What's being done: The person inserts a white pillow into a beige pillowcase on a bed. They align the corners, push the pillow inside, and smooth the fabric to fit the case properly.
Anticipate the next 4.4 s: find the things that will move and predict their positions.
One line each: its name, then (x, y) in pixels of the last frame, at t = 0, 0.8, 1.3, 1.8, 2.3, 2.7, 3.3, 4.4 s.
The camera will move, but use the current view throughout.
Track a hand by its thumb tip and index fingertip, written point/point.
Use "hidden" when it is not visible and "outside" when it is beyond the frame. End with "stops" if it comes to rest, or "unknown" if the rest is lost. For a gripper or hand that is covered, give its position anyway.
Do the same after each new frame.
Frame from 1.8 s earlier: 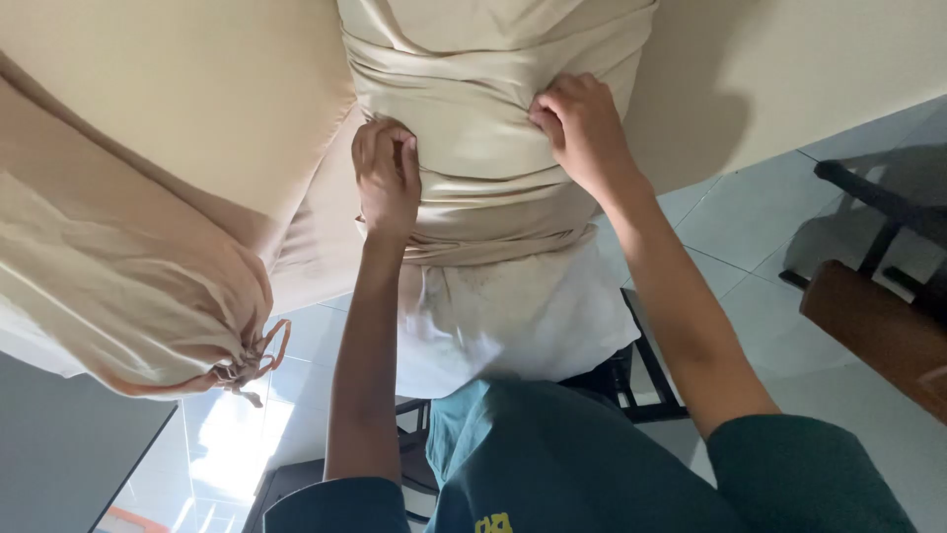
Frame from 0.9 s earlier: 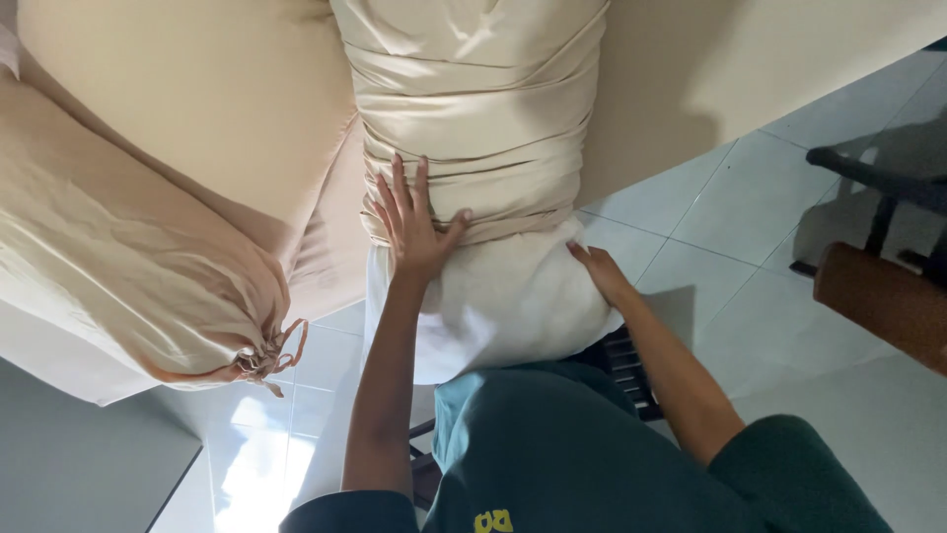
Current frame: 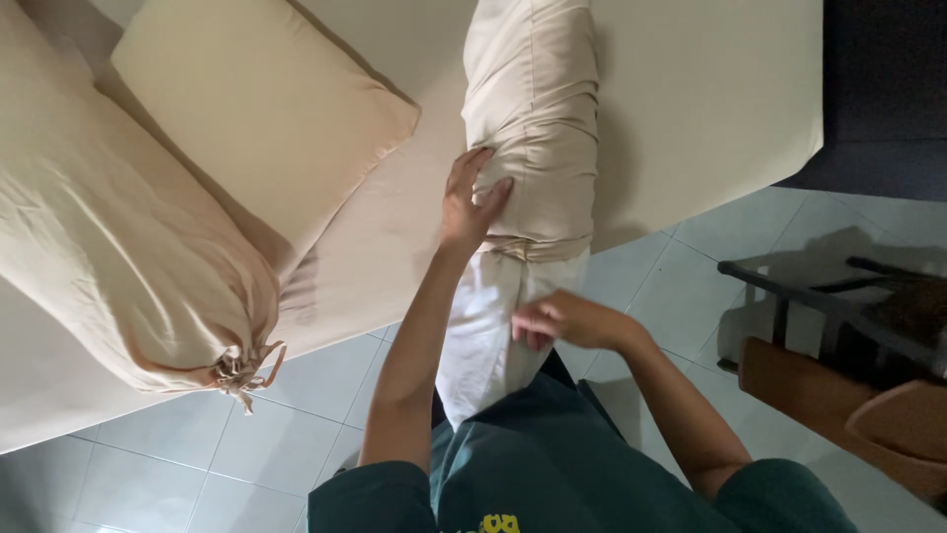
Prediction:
white pillow: (488, 326) (505, 348) (499, 328) (485, 326) (494, 373) (496, 352) (495, 359) (463, 300)
beige pillowcase: (533, 126) (518, 156) (489, 162) (488, 175) (484, 209) (480, 206) (496, 208) (445, 143)
left hand: (512, 182)/(494, 152) (483, 229)/(487, 227) (499, 264)/(464, 215) (475, 251)/(464, 229) (502, 309)/(485, 305) (460, 265)/(433, 250) (497, 292)/(491, 302) (405, 262)/(389, 227)
right hand: (516, 323)/(520, 342) (548, 204)/(543, 205) (539, 235)/(541, 212) (524, 242)/(534, 230) (534, 256)/(535, 215) (528, 268)/(534, 265) (525, 244)/(526, 232) (512, 152)/(504, 118)

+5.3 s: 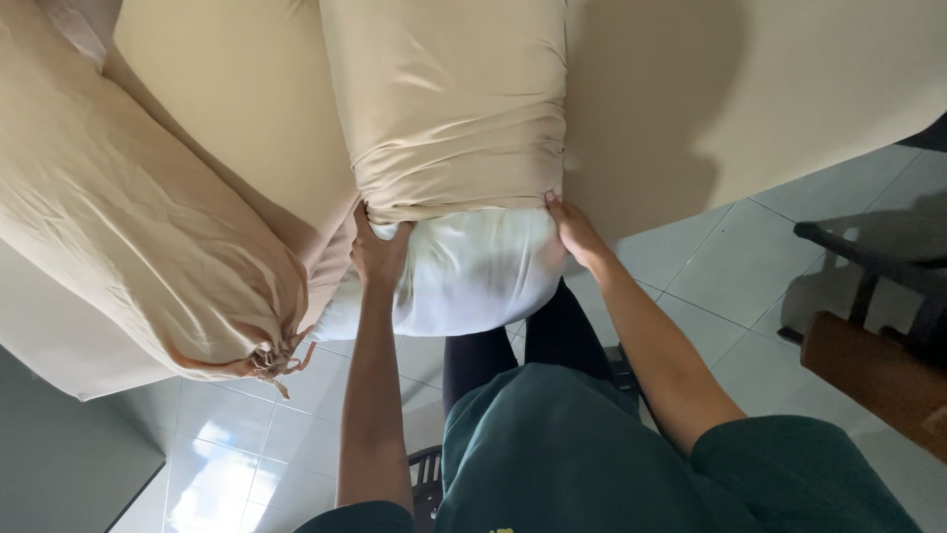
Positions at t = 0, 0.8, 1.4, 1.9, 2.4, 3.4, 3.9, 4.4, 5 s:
white pillow: (466, 274) (535, 338) (536, 333) (534, 335) (546, 328) (546, 337) (556, 319) (551, 340) (506, 315)
beige pillowcase: (451, 107) (498, 121) (491, 112) (502, 117) (538, 115) (506, 124) (532, 121) (511, 156) (446, 164)
left hand: (412, 223)/(365, 200) (522, 150)/(512, 150) (500, 177)/(500, 174) (476, 84)/(470, 89) (532, 64)/(524, 52) (490, 116)/(488, 117) (536, 150)/(526, 141) (489, 260)/(488, 257) (460, 249)/(430, 220)
right hand: (542, 190)/(542, 207) (522, 234)/(500, 210) (545, 138)/(539, 136) (544, 120)/(549, 112) (584, 53)/(582, 53) (538, 183)/(540, 177) (588, 124)/(600, 119) (592, 229)/(590, 198) (499, 219)/(511, 232)

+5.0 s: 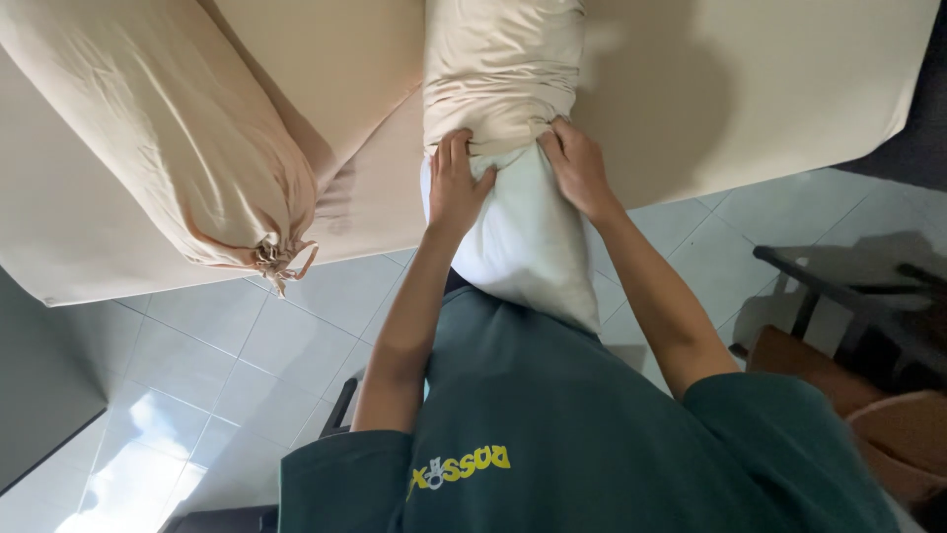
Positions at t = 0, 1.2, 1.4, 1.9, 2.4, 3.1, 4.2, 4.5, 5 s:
white pillow: (530, 237) (532, 298) (546, 305) (565, 288) (535, 284) (531, 289) (509, 255) (489, 259) (473, 248)
beige pillowcase: (503, 74) (449, 93) (467, 93) (492, 99) (499, 102) (471, 90) (496, 84) (500, 106) (488, 109)
left hand: (494, 171)/(472, 135) (542, 198)/(526, 161) (541, 241)/(521, 167) (523, 223)/(503, 218) (461, 208)/(433, 169) (515, 218)/(492, 227) (521, 206)/(492, 163) (492, 185)/(467, 181) (467, 184)/(465, 184)
right hand: (545, 130)/(550, 151) (550, 201)/(566, 156) (556, 209)/(550, 215) (606, 199)/(593, 146) (556, 243)/(572, 234) (529, 148)/(537, 165) (566, 182)/(565, 165) (512, 246)/(524, 198) (481, 261)/(515, 258)

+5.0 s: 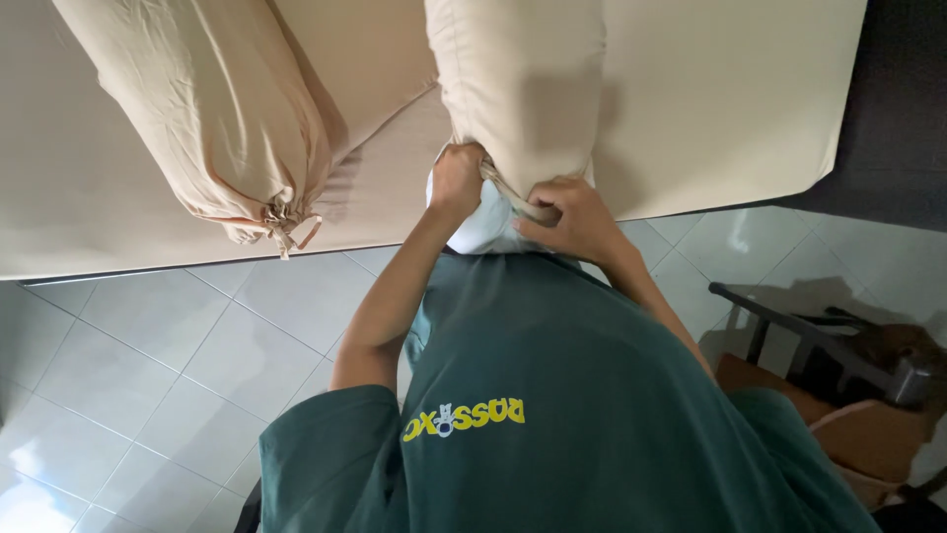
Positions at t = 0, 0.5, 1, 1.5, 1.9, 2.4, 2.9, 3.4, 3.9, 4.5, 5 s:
white pillow: (488, 222) (552, 224) (542, 250) (532, 256) (524, 248) (554, 243) (503, 239) (495, 226) (520, 228) (512, 226) (493, 210)
beige pillowcase: (521, 89) (561, 47) (574, 98) (560, 104) (588, 110) (568, 64) (578, 10) (521, 30) (498, 45) (494, 68) (518, 81)
left hand: (479, 168)/(478, 168) (612, 130)/(616, 107) (511, 181)/(518, 162) (553, 219)/(539, 192) (472, 161)/(435, 148) (557, 216)/(513, 210) (444, 132)/(453, 112) (489, 122)/(485, 123) (491, 120)/(470, 127) (490, 172)/(454, 159) (458, 167)/(471, 134)
right hand: (510, 221)/(540, 222) (636, 152)/(639, 164) (659, 238)/(632, 231) (572, 218)/(583, 192) (570, 246)/(583, 250) (568, 139)/(569, 115) (582, 199)/(607, 195) (552, 174)/(567, 185) (566, 168)/(569, 177) (545, 173)/(577, 202) (533, 197)/(552, 194)

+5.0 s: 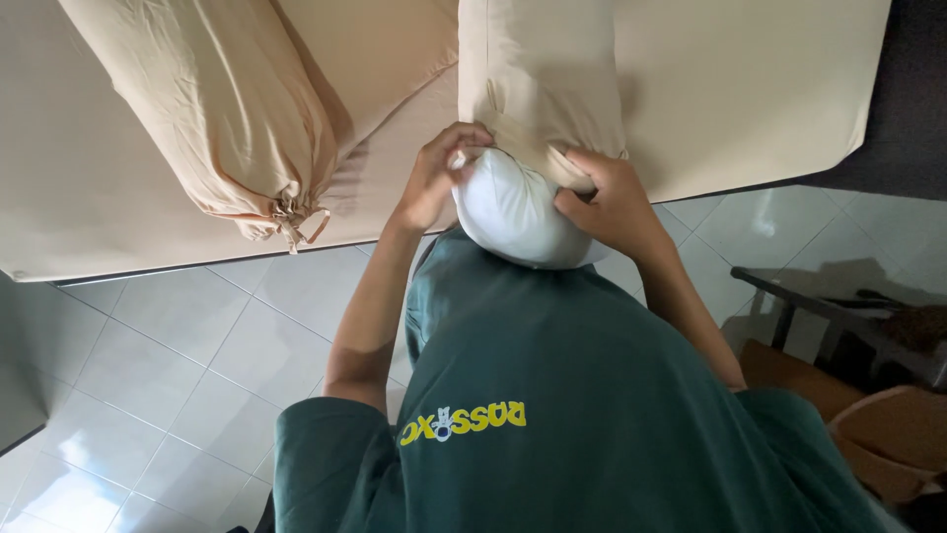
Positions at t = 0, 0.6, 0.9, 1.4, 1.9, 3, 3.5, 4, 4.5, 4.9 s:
white pillow: (518, 210) (525, 222) (555, 208) (580, 180) (527, 197) (569, 207) (592, 203) (593, 196) (570, 182) (580, 194)
beige pillowcase: (540, 81) (531, 96) (538, 92) (541, 51) (628, 50) (628, 69) (666, 65) (671, 63) (649, 65) (650, 62)
left hand: (483, 169)/(494, 136) (492, 169)/(469, 148) (482, 194)/(471, 151) (546, 115)/(538, 85) (543, 101)/(546, 97) (595, 173)/(575, 138) (620, 194)/(606, 136) (623, 168)/(614, 134) (572, 100)/(572, 99) (584, 137)/(589, 132)
right hand: (558, 196)/(576, 193) (572, 205)/(564, 184) (646, 151)/(650, 133) (664, 148)/(667, 147) (549, 155)/(574, 141) (613, 159)/(620, 171) (629, 154)/(640, 139) (644, 149)/(647, 140) (611, 154)/(620, 137) (640, 141)/(646, 135)

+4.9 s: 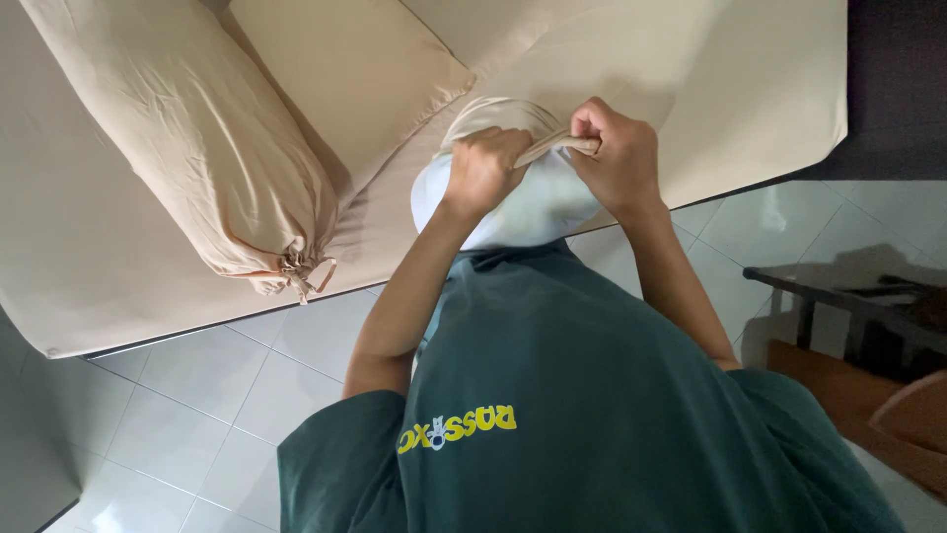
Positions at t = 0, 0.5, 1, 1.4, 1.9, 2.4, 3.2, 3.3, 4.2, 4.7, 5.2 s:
white pillow: (530, 204) (525, 180) (518, 210) (512, 221) (436, 223) (504, 225) (450, 261) (446, 262) (460, 253) (455, 235) (474, 218)
beige pillowcase: (570, 74) (586, 45) (577, 65) (585, 91) (523, 105) (516, 85) (515, 92) (517, 94) (530, 115) (538, 111) (539, 91)
left hand: (525, 151)/(527, 146) (511, 117)/(507, 111) (529, 166)/(535, 138) (501, 198)/(491, 172) (564, 213)/(573, 205) (440, 185)/(418, 171) (437, 85)/(443, 108) (454, 63)/(440, 97) (458, 99)/(464, 108) (445, 77)/(461, 94) (467, 2)/(480, 20)
right hand: (577, 147)/(578, 140) (566, 135)/(584, 84) (550, 171)/(550, 143) (554, 201)/(581, 190) (599, 178)/(637, 198) (602, 116)/(593, 108) (497, 101)/(494, 103) (511, 112)/(507, 118) (519, 62)/(523, 68) (489, 57)/(494, 63) outside

